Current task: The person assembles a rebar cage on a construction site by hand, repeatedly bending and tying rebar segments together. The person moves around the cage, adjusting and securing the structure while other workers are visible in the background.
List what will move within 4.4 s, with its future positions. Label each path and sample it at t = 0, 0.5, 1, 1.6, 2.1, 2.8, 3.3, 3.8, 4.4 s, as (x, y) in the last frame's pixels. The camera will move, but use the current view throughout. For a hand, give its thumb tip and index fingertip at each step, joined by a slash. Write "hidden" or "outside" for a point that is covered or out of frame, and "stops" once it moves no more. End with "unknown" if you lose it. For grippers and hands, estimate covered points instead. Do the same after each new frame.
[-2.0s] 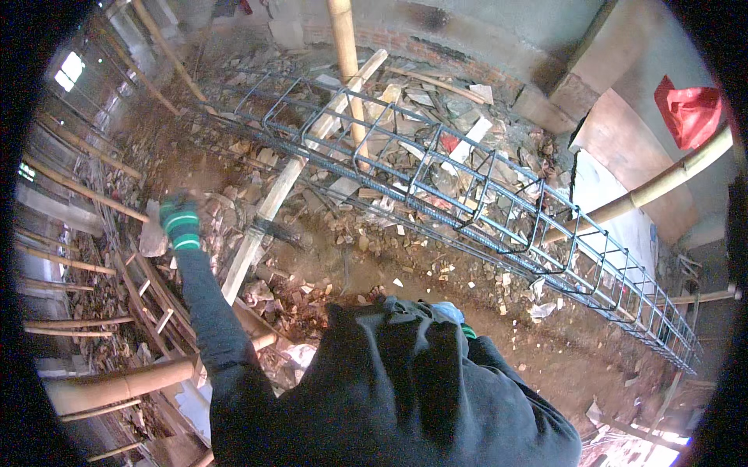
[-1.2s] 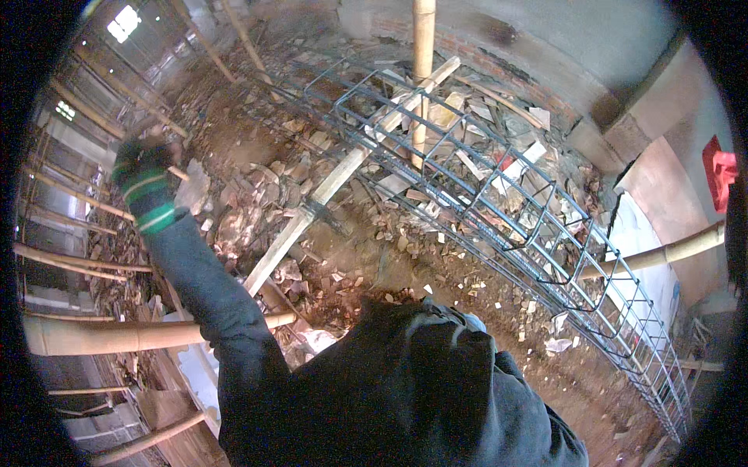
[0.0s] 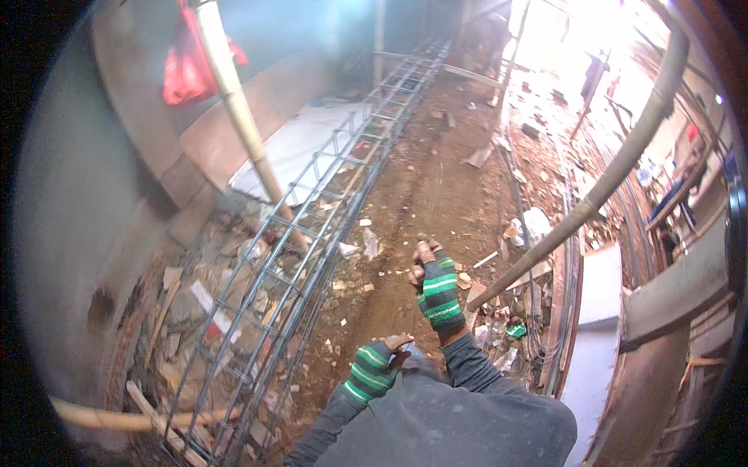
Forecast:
thin steel tie wire: hidden (492, 228) (494, 186) (505, 197) (544, 247) (559, 258) stops
left hand: (405, 354)/(410, 340) (471, 271)/(472, 256) (490, 167)/(493, 169) (510, 172)/(514, 176) (550, 223)/(553, 229) (566, 244)/(567, 250) stops
right hand: (426, 243)/(420, 237) (516, 190)/(507, 186) (500, 195)/(493, 197) (499, 213)/(494, 216) (536, 255)/(533, 255) (553, 263)/(549, 262) (557, 258)/(553, 257) (554, 261)/(551, 262) (555, 258)/(553, 255)

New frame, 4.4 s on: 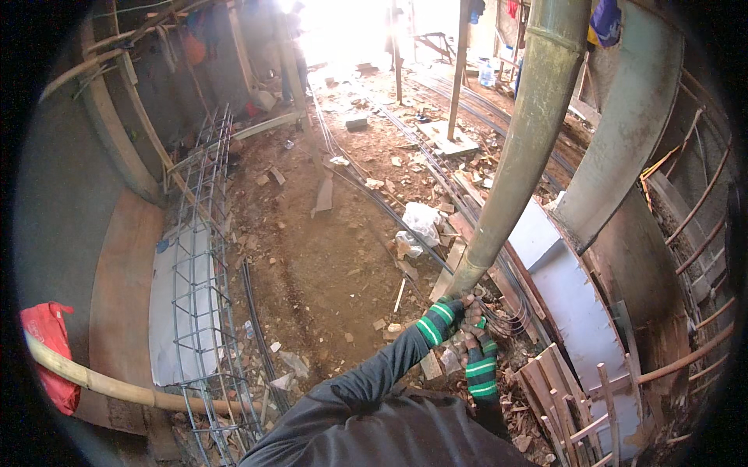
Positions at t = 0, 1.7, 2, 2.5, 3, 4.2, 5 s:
thin steel tie wire: (471, 320) (465, 329) (467, 322) (471, 322) (468, 320) (469, 318) (352, 287)
left hand: (471, 295)/(475, 297) (462, 299)/(468, 302) (465, 299)/(469, 300) (470, 294)/(472, 301) (466, 290)/(471, 290) (465, 294)/(470, 296) (342, 269)/(349, 266)
right hand: (469, 334)/(464, 329) (462, 342)/(462, 340) (464, 338)/(466, 333) (467, 336)/(468, 332) (464, 335)/(462, 328) (467, 339)/(464, 335) (362, 297)/(361, 298)

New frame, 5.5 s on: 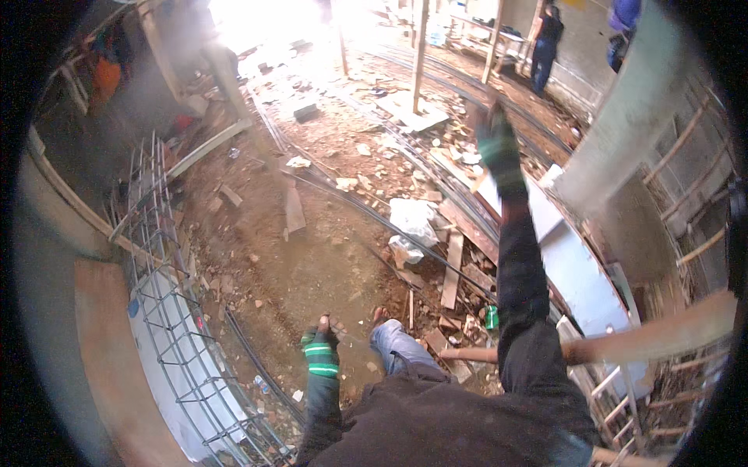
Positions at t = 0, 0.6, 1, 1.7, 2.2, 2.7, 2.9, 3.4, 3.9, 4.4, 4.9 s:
thin steel tie wire: (333, 323) (292, 215) (295, 193) (260, 142) (250, 157) (276, 127) (287, 121) (291, 116) (285, 96) (281, 94) (287, 64)
left hand: (325, 317)/(327, 316) (276, 209)/(279, 208) (281, 183)/(284, 183) (249, 136)/(252, 136) (240, 153)/(243, 154) (267, 122)/(269, 124) (277, 115)/(279, 116) (281, 112)/(284, 113) (277, 92)/(281, 94) (272, 93)/(274, 94) (280, 63)/(281, 64)
right hand: (468, 148)/(469, 129) (313, 216)/(308, 217) (305, 201)/(303, 206) (264, 144)/(263, 146) (256, 158)/(254, 159) (282, 126)/(281, 130) (292, 119)/(292, 124) (296, 117)/(296, 120) (288, 96)/(288, 100) (284, 92)/(283, 95) (291, 62)/(291, 66)

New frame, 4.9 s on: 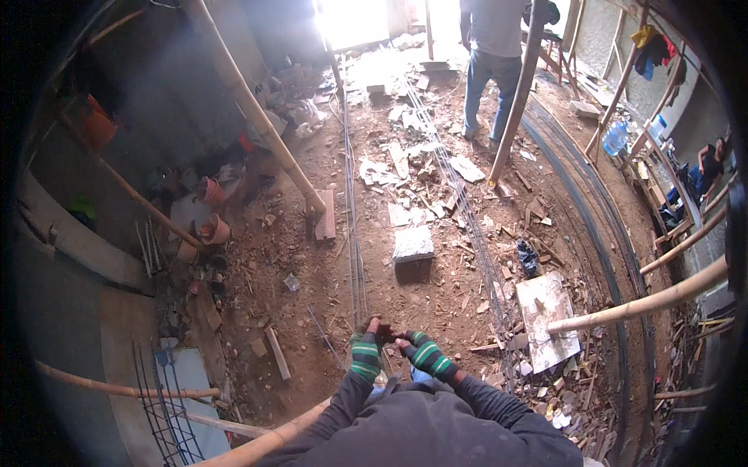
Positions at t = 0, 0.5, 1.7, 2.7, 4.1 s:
thin steel tie wire: (390, 334) (381, 275) (307, 221) (345, 201) (312, 186)
left hand: (374, 321)/(378, 317) (365, 263)/(369, 260) (274, 222)/(278, 220) (309, 189)/(313, 186) (262, 177)/(264, 173)
right hand: (399, 340)/(397, 337) (388, 279)/(385, 277) (334, 222)/(325, 213) (370, 195)/(369, 197) (367, 197)/(362, 194)

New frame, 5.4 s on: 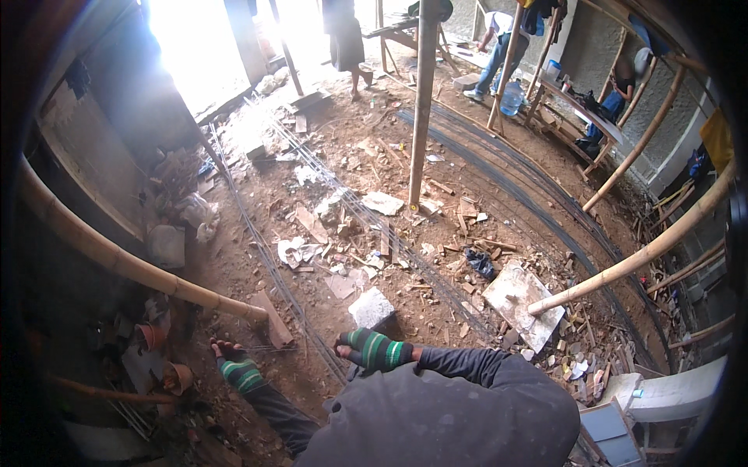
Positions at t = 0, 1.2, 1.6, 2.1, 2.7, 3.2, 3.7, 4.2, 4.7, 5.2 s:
thin steel tie wire: (280, 349) (291, 350) (300, 334) (290, 343) (284, 382) (283, 379) (287, 430) outside outside outside
left hand: (210, 346)/(209, 339) (215, 341)/(214, 333) (216, 303)/(216, 295) (210, 336)/(209, 323) (204, 399)/(197, 386) (198, 392)/(194, 381) (207, 464)/(199, 450) outside outside outside
right hand: (341, 350)/(340, 348) (350, 354)/(347, 351) (362, 349)/(355, 352) (367, 347)/(362, 350) (369, 369)/(360, 373) (356, 361)/(346, 359) (349, 404)/(354, 412) (356, 443)/(358, 445) outside outside

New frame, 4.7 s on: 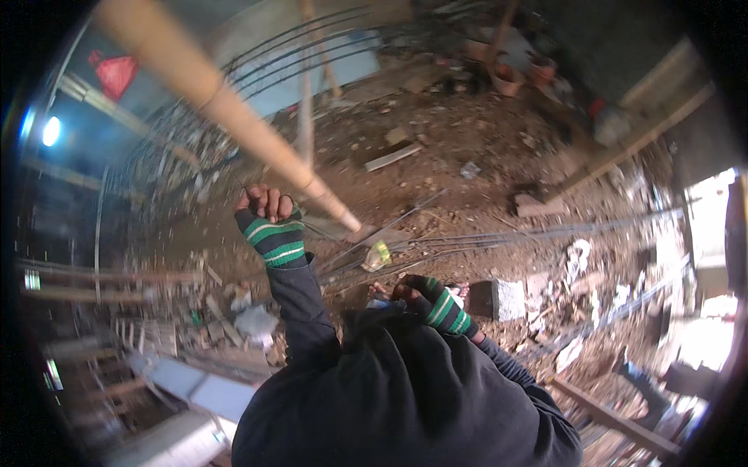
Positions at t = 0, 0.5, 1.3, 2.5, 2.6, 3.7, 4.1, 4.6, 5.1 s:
thin steel tie wire: (333, 239) (241, 334) (160, 248) (152, 179) (154, 177) (180, 151) stops
left hand: (239, 197)/(250, 195) (186, 346)/(193, 351) (151, 265)/(154, 259) (149, 181)/(155, 178) (151, 179)/(157, 176) (182, 157)/(181, 155) (178, 154)/(179, 154) stops
right hand: (404, 292)/(395, 287) (287, 326)/(285, 326) (164, 245)/(163, 243) (151, 182)/(152, 179) (153, 179)/(154, 177) (177, 150)/(179, 149) stops

